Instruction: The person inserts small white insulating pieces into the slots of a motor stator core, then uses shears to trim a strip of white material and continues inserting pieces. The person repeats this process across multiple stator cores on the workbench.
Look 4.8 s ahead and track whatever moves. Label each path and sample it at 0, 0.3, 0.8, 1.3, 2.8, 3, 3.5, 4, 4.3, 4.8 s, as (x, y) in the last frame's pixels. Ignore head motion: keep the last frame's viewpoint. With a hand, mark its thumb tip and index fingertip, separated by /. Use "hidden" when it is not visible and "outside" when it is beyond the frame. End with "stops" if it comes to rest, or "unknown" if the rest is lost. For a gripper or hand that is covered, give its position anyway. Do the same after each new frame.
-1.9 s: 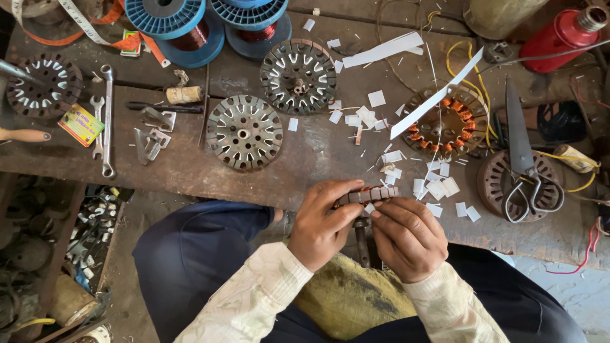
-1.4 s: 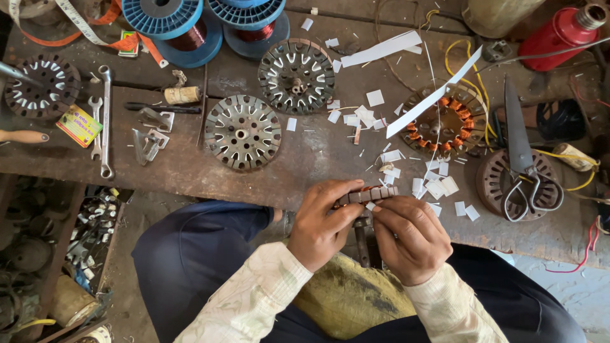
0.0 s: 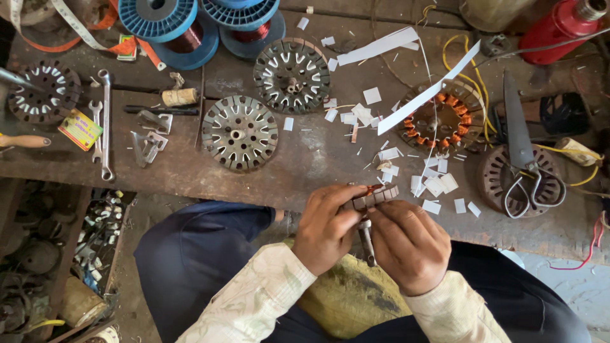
copper-wound stator core with shaft: (368, 199) (364, 194) (354, 204) (351, 205) (359, 195) stops
small white insulating piece: (364, 213) (366, 204) (355, 213) (351, 214) (360, 206) stops
left hand: (357, 214)/(353, 212) (358, 205)/(348, 189) (356, 223)/(354, 192) (352, 221)/(351, 192) (349, 208)/(356, 182) stops
right hand: (380, 216)/(376, 205) (383, 214)/(381, 204) (361, 219)/(368, 187) (356, 218)/(373, 191) (367, 217)/(369, 210) (368, 219)/(369, 210) (367, 218)/(368, 211) (367, 219)/(365, 213) (365, 215)/(368, 213) (371, 211)/(372, 206)

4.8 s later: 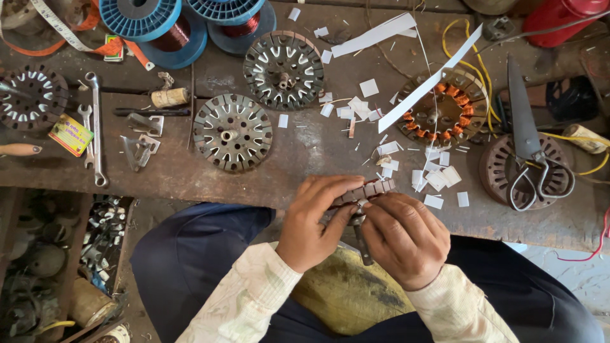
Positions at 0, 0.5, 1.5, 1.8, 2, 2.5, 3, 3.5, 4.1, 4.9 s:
copper-wound stator core with shaft: (360, 193) (364, 196) (361, 194) (357, 195) (354, 195) (356, 196) (356, 206) (349, 227) (349, 227) (353, 191)
left hand: (350, 206)/(358, 180) (354, 210)/(362, 182) (354, 205)/(361, 177) (360, 210)/(358, 182) (359, 211)/(355, 183) (359, 205)/(356, 185) (357, 220)/(361, 191) (345, 246)/(361, 218) (345, 246)/(363, 220) (356, 204)/(363, 180)
right hand: (370, 209)/(371, 204) (372, 214)/(374, 204) (379, 212)/(379, 200) (368, 208)/(387, 182) (362, 207)/(374, 181) (365, 202)/(376, 184) (360, 213)/(376, 190) (363, 239)/(373, 221) (358, 242)/(370, 221) (365, 202)/(388, 185)

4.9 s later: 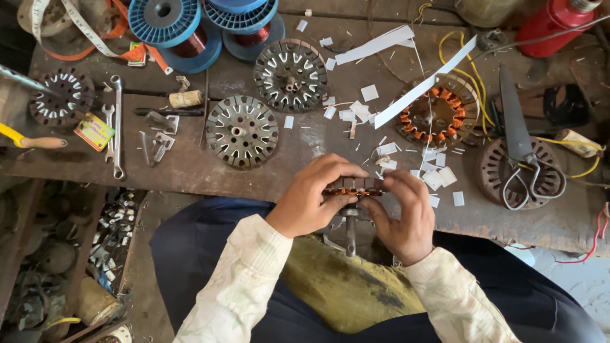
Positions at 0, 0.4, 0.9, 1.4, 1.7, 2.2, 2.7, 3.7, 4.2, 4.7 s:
copper-wound stator core with shaft: (353, 188) (354, 189) (353, 186) (352, 186) (342, 172) (336, 173) (338, 173) (346, 188) (355, 177) (352, 177)
left hand: (355, 199)/(361, 176) (356, 201)/(361, 178) (356, 198)/(361, 174) (349, 198)/(352, 176) (339, 184)/(334, 160) (331, 172)/(328, 158) (334, 171)/(328, 158) (351, 188)/(343, 162) (339, 175)/(341, 157) (339, 171)/(339, 156)
right hand: (364, 199)/(385, 182) (372, 200)/(368, 194) (374, 199)/(369, 190) (399, 191)/(402, 179) (379, 210)/(380, 196) (339, 246)/(337, 228) (344, 248)/(339, 229) (404, 181)/(417, 159) (377, 188)/(380, 170) (381, 178)/(384, 163)

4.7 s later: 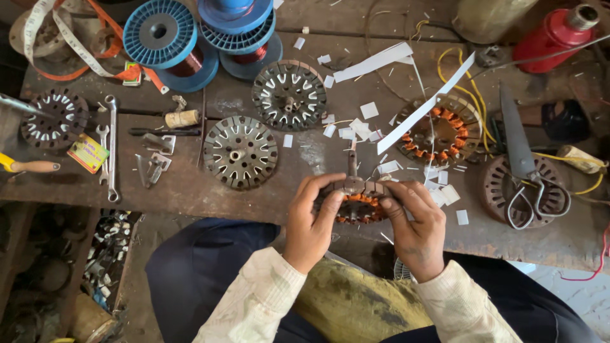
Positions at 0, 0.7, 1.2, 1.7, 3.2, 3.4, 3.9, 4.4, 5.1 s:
copper-wound stator core with shaft: (354, 198) (351, 212) (347, 220) (342, 222) (359, 210) (358, 204) (358, 209) (361, 202) (357, 201)
left hand: (341, 192)/(339, 176) (353, 220)/(338, 211) (347, 229)/(336, 222) (349, 233)/(326, 229) (358, 212)/(346, 209) (356, 209)/(350, 205) (353, 218)/(354, 215) (350, 204)/(352, 201) (345, 185)/(324, 161)
right hand: (384, 198)/(386, 182) (373, 224)/(379, 206) (371, 235)/(373, 216) (365, 238)/(369, 220) (375, 212)/(379, 193) (374, 210)/(371, 188) (375, 220)/(376, 199) (370, 202)/(372, 189) (521, 187)/(527, 179)

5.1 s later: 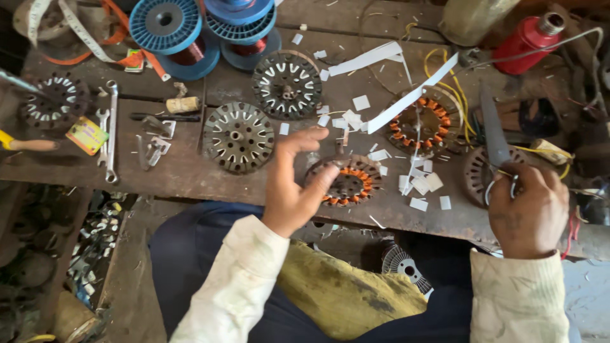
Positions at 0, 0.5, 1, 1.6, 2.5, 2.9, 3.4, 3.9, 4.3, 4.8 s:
large metal shears: (499, 162) (500, 164) (523, 173) (391, 225) (386, 223) (479, 192) (499, 170) (501, 176) stops
small white insulating snippet: hidden hidden hidden hidden (368, 129) (332, 119) (340, 114) (355, 133) (347, 169) (332, 158)
left hand: (338, 167)/(318, 143) (383, 121)/(371, 93) (343, 109)/(351, 99) (365, 126)/(366, 119) (364, 131)/(363, 125) (334, 125)/(340, 108) (333, 124)/(329, 113) (343, 141)/(343, 132) (336, 176)/(337, 167) (320, 159)/(325, 157)
right hand: (498, 176)/(504, 169) (504, 189)/(523, 175) (486, 211)/(515, 173) (393, 263)/(376, 212) (373, 249)/(373, 206) (438, 226)/(482, 197) (487, 193)/(511, 176) (416, 174)/(428, 144) (358, 178)/(365, 167) (338, 173)/(344, 157)

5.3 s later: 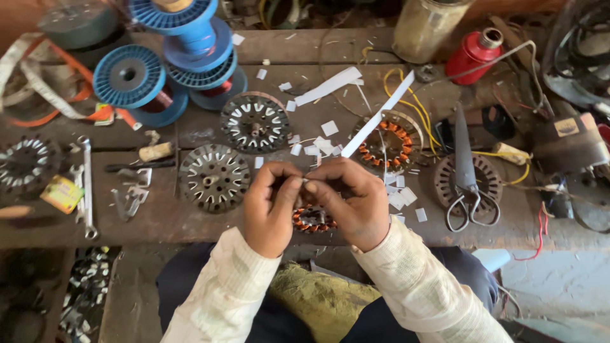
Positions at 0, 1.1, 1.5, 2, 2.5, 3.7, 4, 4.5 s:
copper-wound stator core with shaft: (313, 212) (313, 212) (313, 212) (324, 208) (327, 213) (330, 219) (331, 219) (335, 223)
small white insulating snippet: (305, 180) (319, 185) (327, 198) (364, 185) (339, 216) (339, 223) (340, 222) (343, 227)
left hand: (296, 180)/(296, 177) (311, 183)/(312, 180) (318, 197)/(317, 193) (328, 211)/(317, 178) (323, 223)/(325, 199) (329, 231)/(329, 207) (330, 232)/(331, 207) (336, 234)/(336, 210)
right hand: (309, 192)/(311, 180) (323, 194)/(325, 179) (330, 208)/(336, 195) (368, 191)/(373, 181) (347, 222)/(345, 219) (347, 230)/(346, 225) (347, 231)/(345, 223) (351, 236)/(348, 226)

